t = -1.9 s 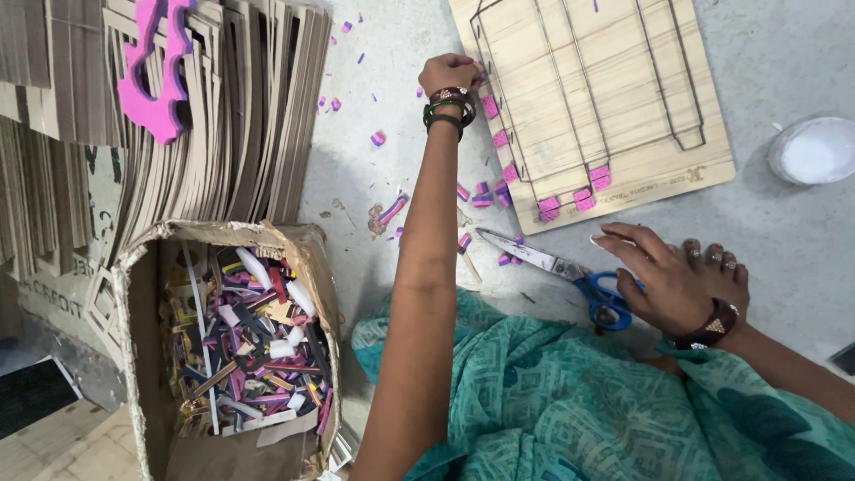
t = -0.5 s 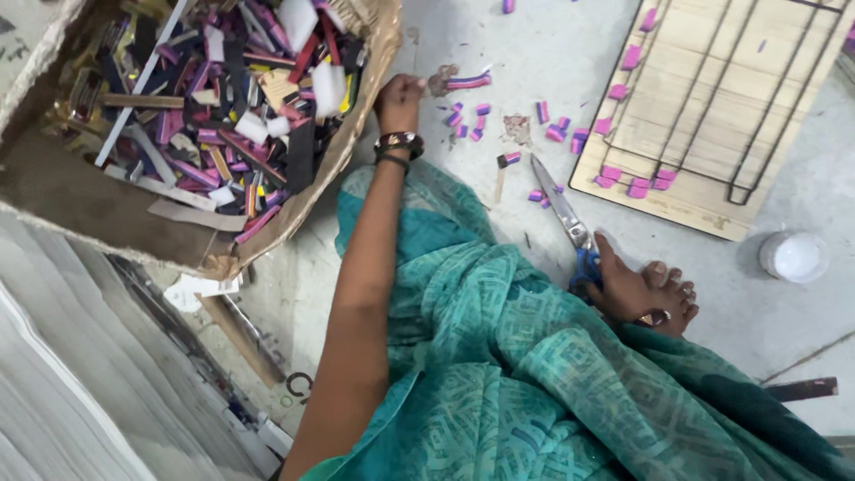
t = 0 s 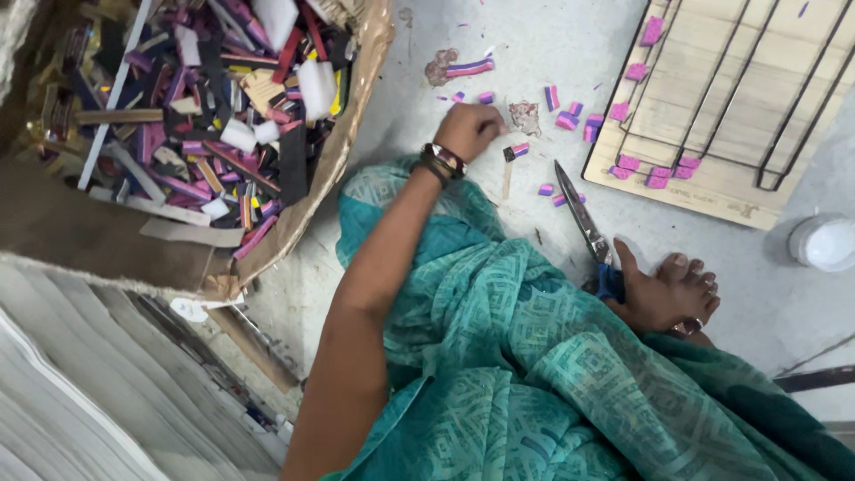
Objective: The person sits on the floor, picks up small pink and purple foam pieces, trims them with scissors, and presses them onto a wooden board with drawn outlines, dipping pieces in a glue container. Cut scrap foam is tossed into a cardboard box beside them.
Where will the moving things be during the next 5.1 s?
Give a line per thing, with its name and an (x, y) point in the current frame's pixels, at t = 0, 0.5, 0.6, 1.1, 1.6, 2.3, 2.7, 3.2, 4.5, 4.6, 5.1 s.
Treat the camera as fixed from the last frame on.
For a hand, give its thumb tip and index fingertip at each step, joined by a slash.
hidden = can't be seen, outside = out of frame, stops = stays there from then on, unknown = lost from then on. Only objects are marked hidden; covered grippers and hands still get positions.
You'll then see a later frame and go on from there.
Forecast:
small pink-purple foam block: hidden hidden hidden hidden hidden (577, 173) (596, 167) (591, 166) (569, 193) (564, 179) outside
left hand: (492, 127)/(498, 127) (470, 94)/(484, 85) (489, 109)/(501, 101) (540, 192)/(543, 180) (570, 146)/(581, 127) (559, 179)/(565, 160) (579, 165)/(584, 156) (581, 165)/(589, 150) (553, 188)/(565, 177) (549, 177)/(561, 163) outside
right hand: (599, 307)/(620, 244) (598, 309)/(614, 250) (598, 310)/(613, 249) (597, 309)/(616, 247) (594, 308)/(610, 245) (606, 246)/(620, 190) (598, 227)/(613, 173) (592, 225)/(608, 170) (626, 221)/(625, 175) (642, 217)/(653, 166) (632, 242)/(652, 195)

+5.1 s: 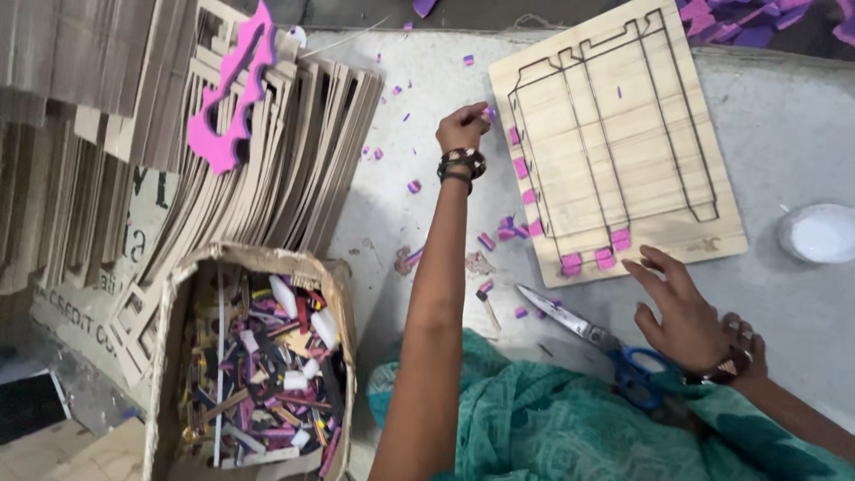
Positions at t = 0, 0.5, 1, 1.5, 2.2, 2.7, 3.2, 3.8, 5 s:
blue-handled scissors: (604, 341) (604, 341) (604, 341) (604, 341) (604, 341) (604, 341) (604, 341) (657, 329) (620, 322)
small pink-purple foam block: (489, 115) (508, 110) (508, 107) (506, 102) (515, 85) hidden hidden hidden hidden
left hand: (487, 110)/(485, 98) (507, 106)/(503, 98) (511, 102)/(498, 95) (505, 93)/(501, 88) (421, 230)/(427, 226) (423, 248)/(421, 247) (425, 238)/(429, 231) (481, 272)/(486, 263) (485, 276)/(478, 264)
right hand: (641, 309)/(626, 264) (636, 318)/(619, 278) (633, 318)/(615, 278) (644, 320)/(620, 276) (639, 333)/(615, 292) (659, 367)/(638, 308) (659, 376)/(642, 309) (725, 375)/(705, 298) (663, 364)/(651, 302)

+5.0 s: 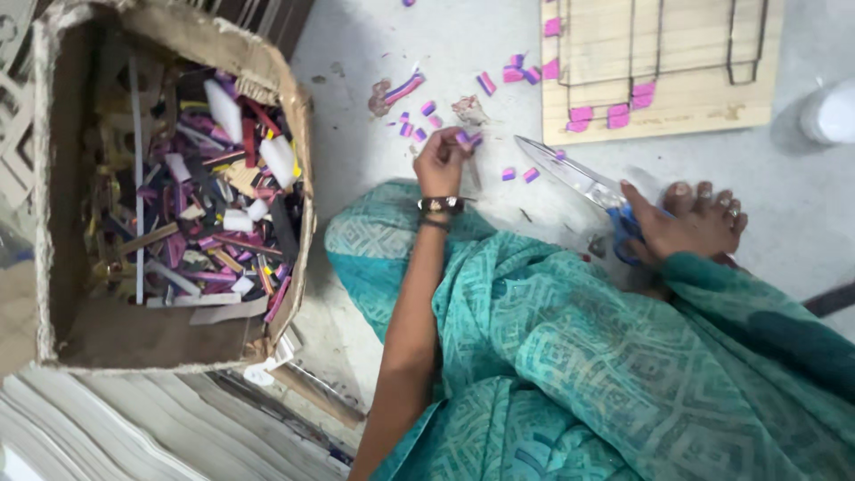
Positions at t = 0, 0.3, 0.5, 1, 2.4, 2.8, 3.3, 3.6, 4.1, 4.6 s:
blue-handled scissors: (605, 196) (586, 193) stops
small pink-purple foam block: (462, 138) (511, 160) (520, 160) (519, 159) (568, 176) (568, 180) (551, 156) (547, 93) hidden hidden
left hand: (465, 143)/(460, 128) (511, 170)/(503, 157) (518, 171)/(514, 157) (513, 163)/(513, 151) (555, 181)/(561, 169) (551, 183)/(557, 170) (537, 165)/(537, 149) (524, 104)/(534, 92) (533, 101)/(543, 92) (533, 98)/(546, 87)
right hand: (625, 249)/(631, 188) (617, 235)/(625, 187) (722, 165)/(752, 128) (824, 158)/(834, 132) (606, 224)/(578, 173) (610, 221)/(575, 190) (624, 190)/(623, 131) (645, 196)/(666, 129) (645, 203)/(670, 136) (643, 206)/(666, 138)

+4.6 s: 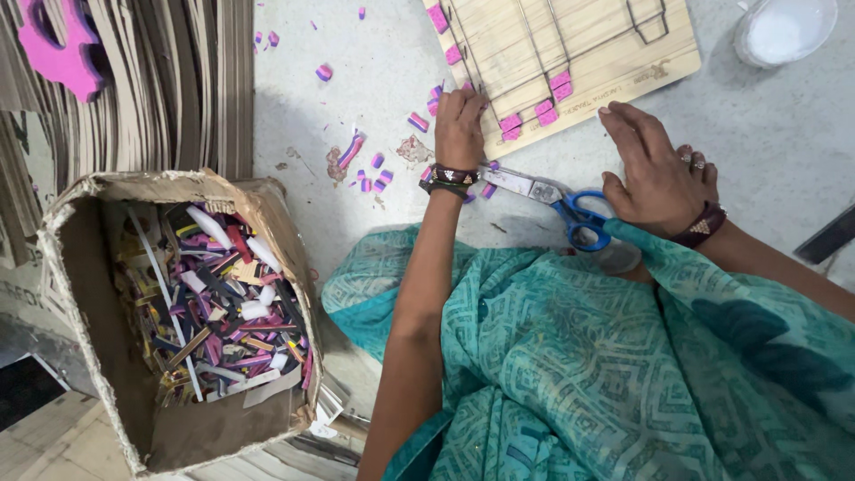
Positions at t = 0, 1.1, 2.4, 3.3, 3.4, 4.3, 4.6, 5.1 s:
blue-handled scissors: (545, 192) (545, 192) (545, 192) (611, 186) (614, 185) (557, 195) (567, 200) (570, 190)
left hand: (477, 110)/(484, 96) (481, 98)/(474, 102) (406, 147)/(405, 144) (370, 160)/(370, 156) (374, 159)/(370, 155) (381, 159)/(378, 155) (404, 102)/(400, 95) outside
right hand: (609, 184)/(605, 114) (609, 182)/(600, 118) (632, 203)/(608, 140) (702, 206)/(706, 129) (701, 210)/(700, 135) (641, 224)/(611, 165) (610, 202)/(609, 163) (599, 225)/(586, 189)

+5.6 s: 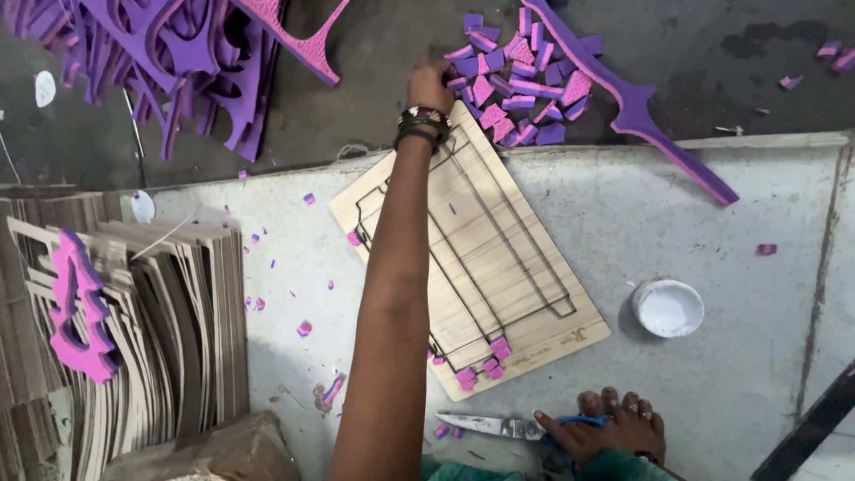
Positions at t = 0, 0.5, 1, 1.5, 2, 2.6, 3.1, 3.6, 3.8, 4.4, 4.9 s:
blue-handled scissors: (521, 428) (528, 420) (524, 388) (553, 345) (517, 365) (514, 374) (491, 379) (441, 335) (470, 331) (530, 372) (516, 382)
oblong pink-purple foam piece: hidden (474, 145) (501, 310) (460, 379) (423, 408) (452, 387) (443, 379) (373, 376) (382, 387) (416, 384) (435, 365)
left hand: (450, 78)/(457, 65) (479, 150)/(467, 140) (500, 318)/(499, 298) (464, 390)/(453, 372) (434, 414)/(416, 407) (454, 397)/(445, 390) (445, 390)/(435, 381) (383, 382)/(366, 365) (389, 394)/(361, 374) (414, 395)/(407, 373) (433, 376)/(426, 362)
right hand: (555, 444)/(547, 417) (556, 428)/(559, 398) (557, 395)/(565, 358) (578, 377)/(564, 325) (561, 431)/(534, 344) (556, 436)/(536, 350) (523, 442)/(499, 358) (463, 379)/(452, 324) (493, 382)/(490, 314) (555, 430)/(546, 344) (542, 439)/(538, 352)

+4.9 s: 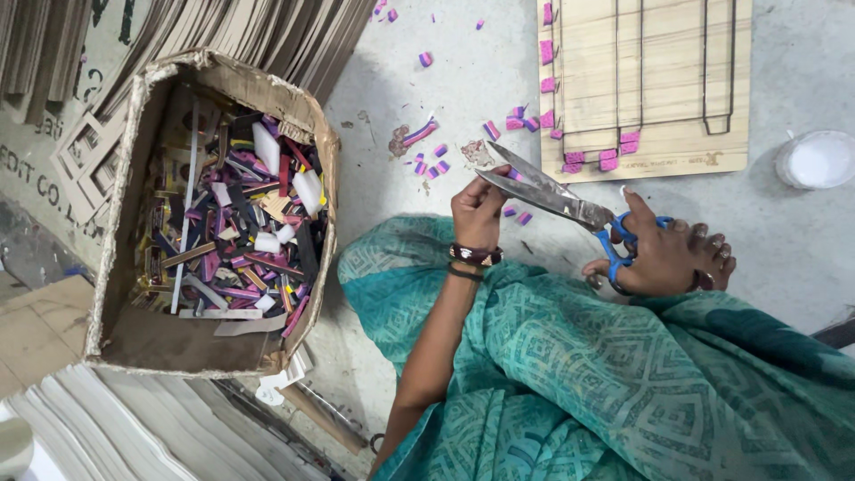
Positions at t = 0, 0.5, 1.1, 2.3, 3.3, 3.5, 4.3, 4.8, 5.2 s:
blue-handled scissors: (588, 214) (572, 205) (561, 208) (580, 249) (577, 242) (580, 241) (578, 245) (617, 184) (584, 196)
oblong pink-purple foam piece: (510, 175) (490, 171) (490, 180) (667, 142) (677, 137) (671, 137) (663, 112) (505, 148) (512, 161)
left hand: (502, 185)/(503, 169) (489, 186)/(487, 177) (495, 197)/(491, 179) (661, 144)/(671, 133) (664, 142)/(669, 140) (653, 137)/(667, 137) (644, 111)/(676, 95) (500, 160)/(498, 136) (504, 179)/(500, 156)
right hand: (587, 268)/(630, 191) (577, 243)/(598, 188) (564, 259)/(596, 182) (597, 243)/(665, 229) (599, 234)/(652, 229) (599, 235)/(653, 228) (598, 241)/(648, 237) (602, 252)/(656, 160) (578, 262)/(624, 165)

